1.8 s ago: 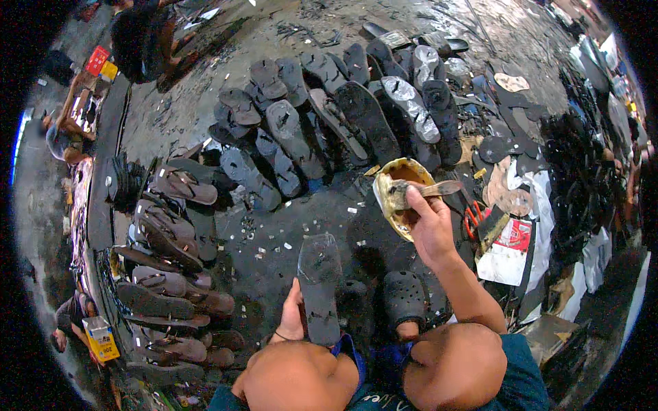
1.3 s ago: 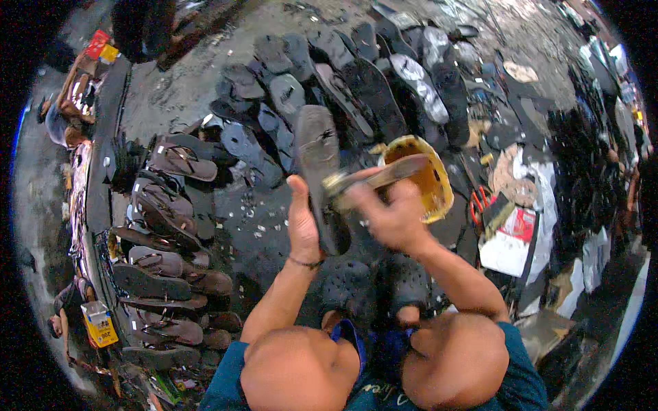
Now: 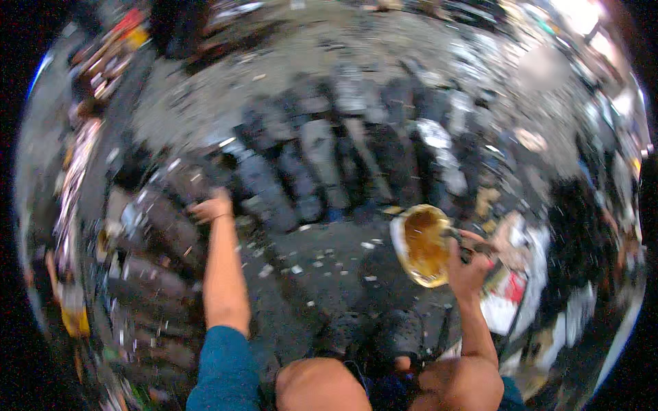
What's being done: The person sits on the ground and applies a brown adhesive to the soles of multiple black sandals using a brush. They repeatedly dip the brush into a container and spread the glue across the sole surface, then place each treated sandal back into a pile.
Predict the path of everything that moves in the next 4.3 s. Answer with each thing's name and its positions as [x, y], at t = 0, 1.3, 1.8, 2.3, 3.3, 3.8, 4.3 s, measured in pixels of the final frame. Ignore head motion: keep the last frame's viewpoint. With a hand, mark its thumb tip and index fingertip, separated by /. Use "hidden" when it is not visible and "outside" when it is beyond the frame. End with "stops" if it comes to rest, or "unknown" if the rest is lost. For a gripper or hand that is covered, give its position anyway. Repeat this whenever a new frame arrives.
wooden-handled glue brush: [469, 245] [414, 238] [402, 261] [371, 275] [465, 252] [446, 241] [472, 273]
black sandal: [191, 185] [352, 281] [349, 259] [326, 232] [399, 136] [393, 95] [393, 95]
black sandal: [226, 183] [226, 183] [226, 183] [226, 183] [226, 183] [209, 179] [231, 201]
left hand: [214, 186]/[191, 204] [335, 249]/[357, 245] [323, 249]/[341, 245] [299, 233]/[342, 236] [385, 126]/[405, 124] [242, 194]/[241, 195] [245, 245]/[235, 228]
right hand: [454, 241]/[459, 234] [397, 250]/[401, 237] [381, 270]/[382, 259] [357, 284]/[361, 270] [442, 257]/[446, 247] [442, 247]/[447, 238] [454, 281]/[464, 279]

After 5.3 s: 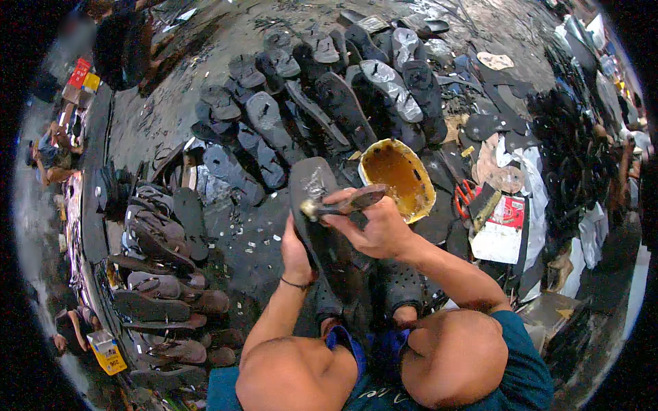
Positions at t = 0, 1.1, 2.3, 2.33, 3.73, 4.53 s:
wooden-handled glue brush: [344, 203] [375, 173] [441, 183] [437, 180] [419, 175] [368, 177]
black sandal: [327, 228] [286, 174] [360, 42] stops
black sandal: hidden hidden hidden hidden [330, 251] [313, 205]
left hand: [289, 210]/[315, 199] [255, 181]/[296, 174] [318, 156]/[323, 148] [303, 167]/[306, 159] [329, 256]/[329, 232] [290, 210]/[310, 198]
right hand: [331, 219]/[331, 204] [345, 189]/[347, 184] [417, 190]/[422, 182] [416, 187]/[420, 179] [408, 183]/[400, 173] [343, 191]/[344, 182]

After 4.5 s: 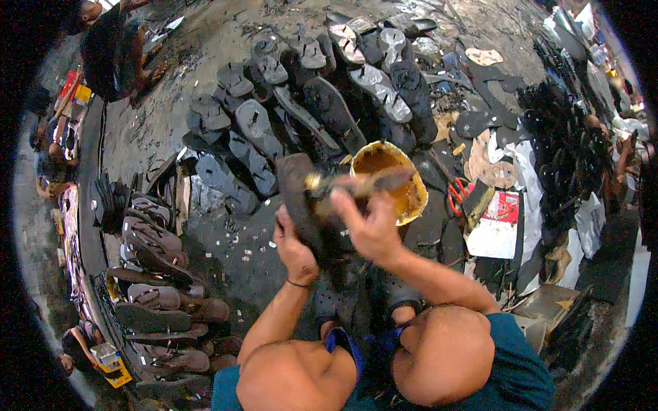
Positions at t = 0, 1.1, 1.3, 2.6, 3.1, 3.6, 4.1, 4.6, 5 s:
wooden-handled glue brush: [358, 183] [330, 225] [330, 203] [446, 197] [419, 227] [454, 196] [467, 206] [386, 179] [406, 207]
yellow glue container: [390, 181] [390, 181] [390, 181] [386, 185] [359, 199] stops
black sandal: [306, 211] [277, 183] [292, 185] [378, 36] stops
black sandal with brown top: hidden hidden hidden hidden [164, 177] [164, 177] [165, 171] [256, 282] [260, 284]
left hand: [282, 218]/[302, 205] [260, 191]/[301, 188] [258, 196]/[306, 189] [377, 206]/[363, 196] [307, 229]/[299, 218] [180, 169]/[174, 156] [178, 178]/[165, 171] [248, 323]/[250, 305] [285, 294]/[262, 278]
right hand: [333, 198]/[334, 189] [321, 223]/[322, 209] [313, 230]/[314, 215] [435, 201]/[433, 196] [411, 220]/[409, 213] [449, 213]/[453, 206] [447, 217]/[451, 212] [378, 185]/[378, 180] [397, 219]/[406, 208]

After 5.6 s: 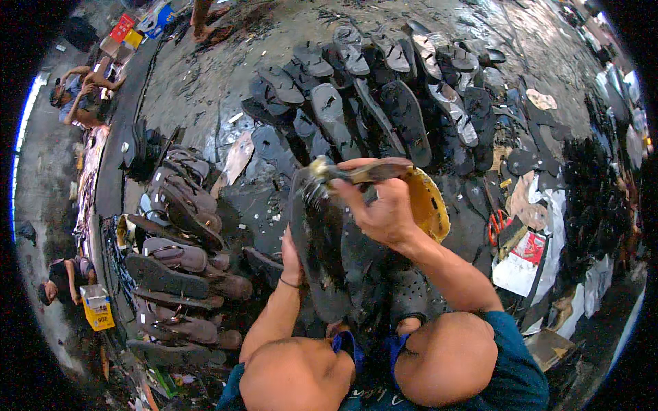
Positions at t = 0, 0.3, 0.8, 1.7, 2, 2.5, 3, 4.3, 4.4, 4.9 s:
wooden-handled glue brush: [358, 173] [372, 190] [383, 181] [376, 186] [370, 203] [439, 198] [453, 248] [373, 196] [369, 209] [378, 190]
black sandal with brown top: [319, 245] [321, 223] [302, 264] [296, 180] [290, 174] [229, 113] stops
black sandal with brown top: [263, 265] [263, 265] [263, 265] [263, 265] [263, 265] [263, 265] [290, 277] [330, 227] [342, 238] [312, 259]
left hand: [292, 209]/[315, 201] [304, 218]/[326, 209] [271, 260]/[321, 256] [259, 180]/[301, 169] [257, 177]/[276, 164] [284, 277]/[258, 279] [280, 273]/[285, 271] [304, 216]/[321, 207] [303, 217]/[314, 204] [285, 263]/[330, 261]
right hand: [335, 194]/[340, 178] [353, 200]/[356, 186] [395, 172]/[379, 179] [354, 202]/[360, 193] [349, 220]/[351, 209] [438, 198]/[444, 189] [450, 248]/[457, 241] [353, 204]/[358, 189] [354, 210]/[357, 196] [378, 187]/[367, 189]

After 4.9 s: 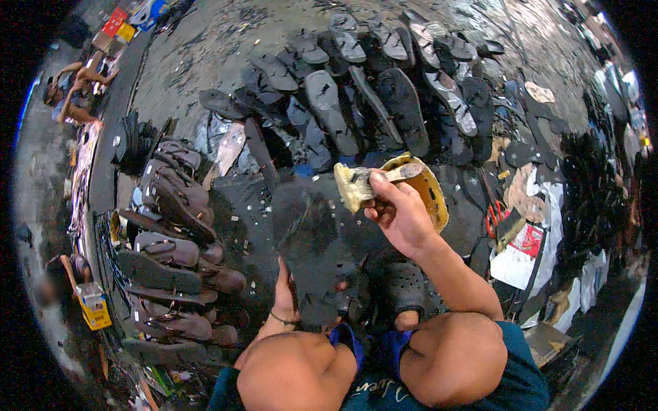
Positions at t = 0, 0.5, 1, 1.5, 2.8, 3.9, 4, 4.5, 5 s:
wooden-handled glue brush: [376, 180] [337, 219] [364, 234] [369, 232] [373, 206] [433, 226] [421, 211] [361, 189] [398, 191]
black sandal with brown top: [308, 252] [311, 168] [288, 170] [312, 171] [216, 162] stops
black sandal with brown top: hidden hidden hidden hidden hidden [320, 248] [320, 237] [341, 234] [320, 262]
left hand: [281, 256]/[328, 254] [290, 180]/[335, 187] [257, 177]/[299, 165] [313, 196]/[332, 189] [207, 179]/[230, 166] [345, 264]/[328, 236] [340, 244]/[328, 220] [296, 205]/[321, 197] [288, 234]/[319, 228]
right hand: [376, 177]/[364, 179] [327, 224]/[329, 206] [350, 228]/[353, 228] [351, 232]/[345, 234] [365, 210]/[366, 202] [420, 242]/[424, 234] [404, 225]/[409, 213] [340, 211]/[343, 196] [370, 204]/[364, 196]

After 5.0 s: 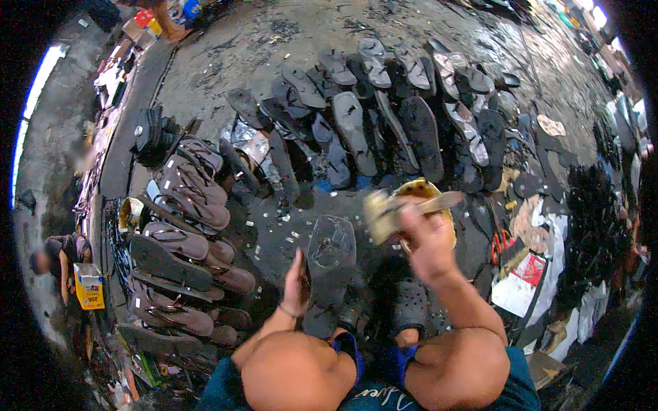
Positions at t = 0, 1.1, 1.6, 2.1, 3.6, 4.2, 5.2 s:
wooden-handled glue brush: [411, 211] [344, 234] [461, 208] [466, 252] [400, 203] [374, 250] [387, 203]
black sandal with brown top: [329, 273] [325, 207] [300, 138] stops
black sandal with brown top: hidden hidden hidden [281, 217] [359, 266] [320, 255] [330, 191]
left hand: [300, 243]/[330, 241] [294, 200]/[329, 197] [279, 216]/[265, 198] [263, 281]/[258, 252] [321, 222]/[339, 214] [292, 247]/[335, 244] [299, 185]/[337, 183]
right hand: [385, 220]/[378, 214] [342, 239]/[342, 228] [442, 211]/[446, 201] [455, 255]/[464, 248] [376, 212]/[381, 201] [354, 271]/[361, 268] [364, 213]/[368, 198]

